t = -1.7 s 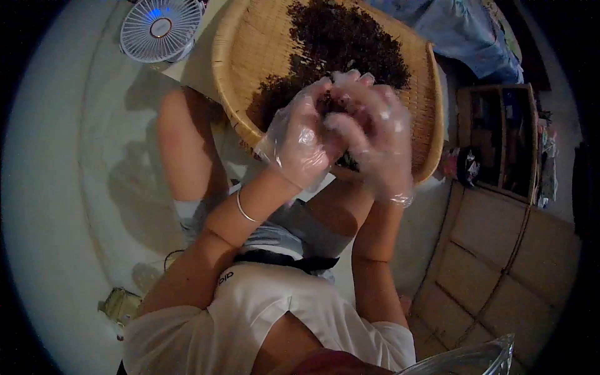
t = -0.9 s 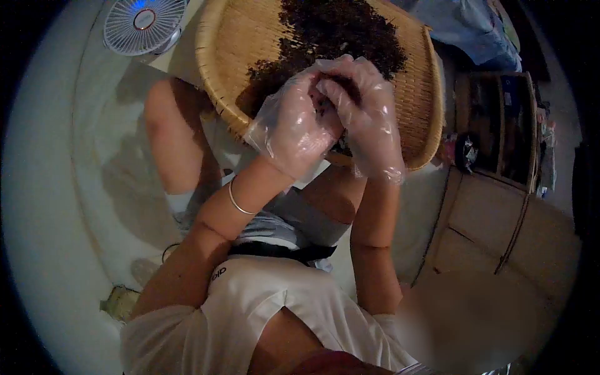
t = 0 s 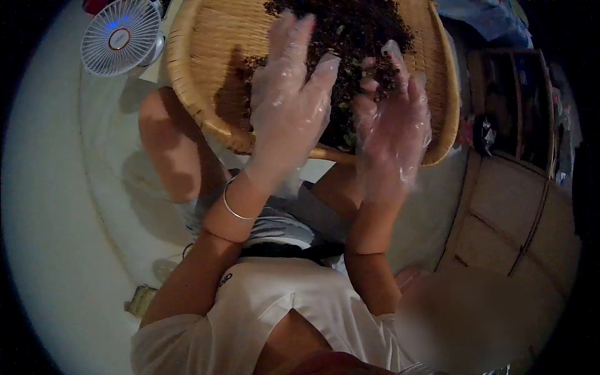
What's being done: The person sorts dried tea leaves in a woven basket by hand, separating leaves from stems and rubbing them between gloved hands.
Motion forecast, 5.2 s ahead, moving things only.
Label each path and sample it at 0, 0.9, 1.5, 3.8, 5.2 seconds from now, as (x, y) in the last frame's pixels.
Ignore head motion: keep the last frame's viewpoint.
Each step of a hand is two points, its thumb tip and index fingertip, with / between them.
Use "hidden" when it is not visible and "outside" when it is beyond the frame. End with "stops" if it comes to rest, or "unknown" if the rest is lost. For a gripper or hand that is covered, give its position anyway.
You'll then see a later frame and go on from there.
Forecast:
small clump of dried tea leaves and stems: (382, 78) (334, 86) (303, 93) hidden hidden
left hand: (334, 84)/(335, 48) (295, 63)/(325, 43) (301, 78)/(332, 47) (313, 60)/(342, 40) (310, 68)/(351, 51)
right hand: (381, 94)/(403, 61) (292, 103)/(289, 59) (297, 82)/(291, 44) (332, 89)/(318, 57) (294, 121)/(280, 93)

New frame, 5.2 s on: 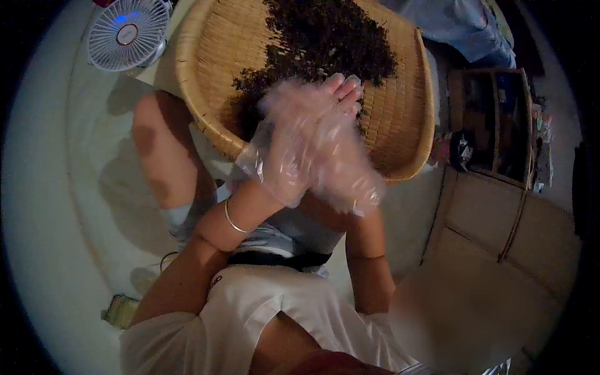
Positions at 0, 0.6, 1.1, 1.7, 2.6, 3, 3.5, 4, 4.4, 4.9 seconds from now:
small clump of dried tea leaves and stems: hidden hidden (312, 113) (312, 152) (342, 116) (368, 109) hidden hidden hidden hidden
left hand: (309, 88)/(344, 74) (299, 94)/(334, 80) (301, 79)/(338, 72) (297, 88)/(339, 76) (300, 76)/(337, 69) (338, 81)/(319, 46) (316, 76)/(358, 68) (313, 88)/(347, 71) (305, 79)/(339, 70) (303, 94)/(343, 76)
right hand: (290, 133)/(280, 107) (298, 121)/(286, 89) (342, 114)/(350, 74) (312, 150)/(309, 130) (331, 122)/(334, 101) (354, 114)/(366, 97) (301, 146)/(294, 112) (302, 120)/(290, 85) (300, 131)/(284, 102) (316, 119)/(310, 89)

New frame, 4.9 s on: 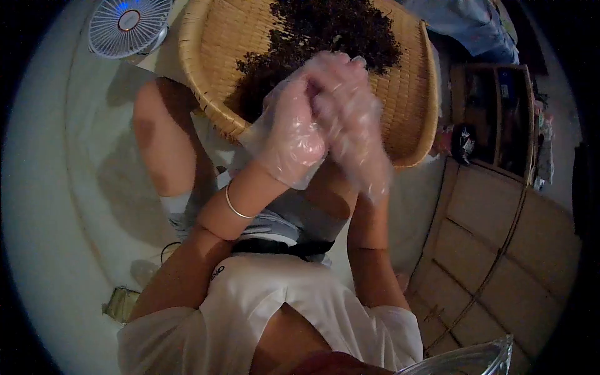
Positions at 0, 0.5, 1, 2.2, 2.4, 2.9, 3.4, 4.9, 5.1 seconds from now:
small clump of dried tea leaves and stems: hidden (313, 99) (314, 104) (375, 91) (375, 90) (347, 68) (331, 59) (319, 48) (318, 46)
left hand: (310, 75)/(350, 59) (306, 62)/(345, 53) (316, 70)/(343, 61) (311, 43)/(335, 33) (339, 53)/(339, 28) (334, 72)/(344, 51) (319, 47)/(323, 43) (312, 31)/(309, 45) (309, 29)/(308, 39)
right hand: (323, 100)/(317, 70) (332, 107)/(328, 83) (336, 107)/(330, 83) (432, 102)/(390, 66) (433, 102)/(388, 64) (415, 81)/(359, 49) (335, 77)/(340, 49) (364, 66)/(334, 56) (349, 70)/(334, 58)

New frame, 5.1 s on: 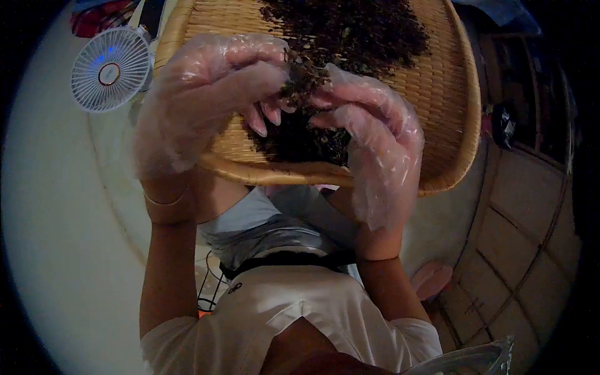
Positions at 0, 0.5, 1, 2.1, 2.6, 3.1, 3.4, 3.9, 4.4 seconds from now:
small clump of dried tea leaves and stems: (303, 81) (309, 85) (308, 93) (349, 104) (325, 88) (346, 68) (351, 77) (347, 70) (361, 60)
left hand: (276, 67)/(287, 73) (286, 78)/(298, 75) (295, 93)/(298, 83) (295, 89)/(313, 72) (303, 87)/(348, 57) (325, 58)/(340, 38) (324, 67)/(340, 47) (329, 61)/(342, 37) (328, 68)/(318, 52)
right hand: (354, 107)/(335, 85) (323, 105)/(329, 72) (333, 103)/(333, 83) (323, 101)/(329, 75) (341, 111)/(336, 52) (360, 86)/(348, 38) (374, 74)/(346, 51) (372, 65)/(344, 56) (381, 53)/(361, 41)

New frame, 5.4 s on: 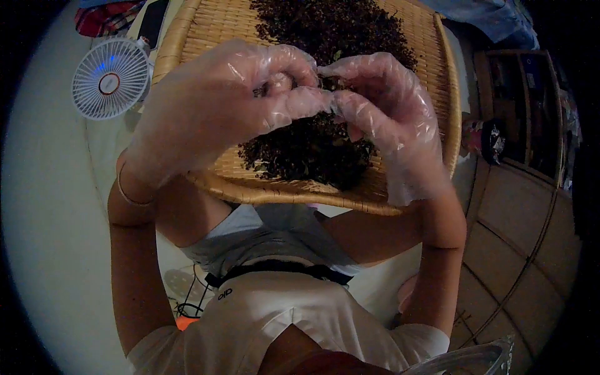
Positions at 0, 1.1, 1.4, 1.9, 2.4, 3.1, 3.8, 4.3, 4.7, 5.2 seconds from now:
small clump of dried tea leaves and stems: (332, 88) (327, 90) (333, 87) (337, 87) (334, 90) (324, 98) (325, 100) (326, 99) (324, 99) (340, 106)
left hand: (297, 105)/(290, 90) (297, 107)/(301, 87) (301, 106)/(301, 78) (311, 106)/(307, 80) (311, 114)/(306, 92) (296, 112)/(288, 105) (299, 109)/(294, 103) (299, 109)/(289, 108) (263, 62)/(280, 53) (299, 114)/(309, 92)
right hand: (338, 102)/(334, 79) (335, 103)/(332, 77) (339, 100)/(335, 74) (337, 100)/(338, 70) (341, 103)/(332, 76) (333, 109)/(324, 87) (330, 110)/(323, 91) (333, 111)/(327, 90) (339, 96)/(330, 87) (357, 80)/(337, 85)

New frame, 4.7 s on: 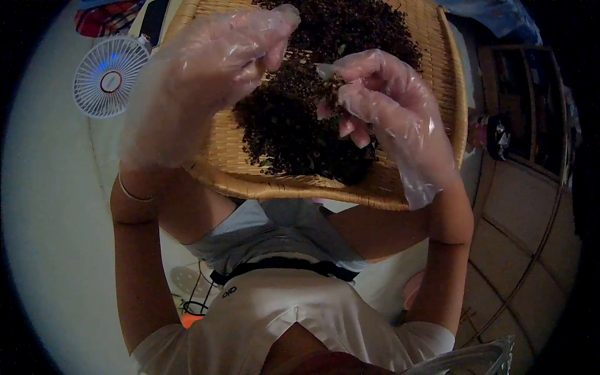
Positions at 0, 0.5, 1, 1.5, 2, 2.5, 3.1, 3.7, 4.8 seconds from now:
small clump of dried tea leaves and stems: (332, 91) (349, 98) (347, 107) (343, 109) (342, 111) (335, 118) (328, 102) (336, 104) (348, 81)
left hand: (267, 54)/(286, 44) (306, 107)/(316, 84) (321, 109)/(319, 94) (322, 104)/(323, 89) (322, 112)/(320, 93) (306, 103)/(301, 105) (302, 77)/(302, 68) (308, 106)/(303, 94) (271, 62)/(298, 42)
right hand: (348, 88)/(337, 79) (366, 71)/(345, 77) (359, 82)/(337, 88) (353, 92)/(337, 86) (348, 95)/(335, 89) (340, 101)/(333, 98) (343, 96)/(336, 92) (348, 94)/(334, 86) (370, 71)/(345, 75)

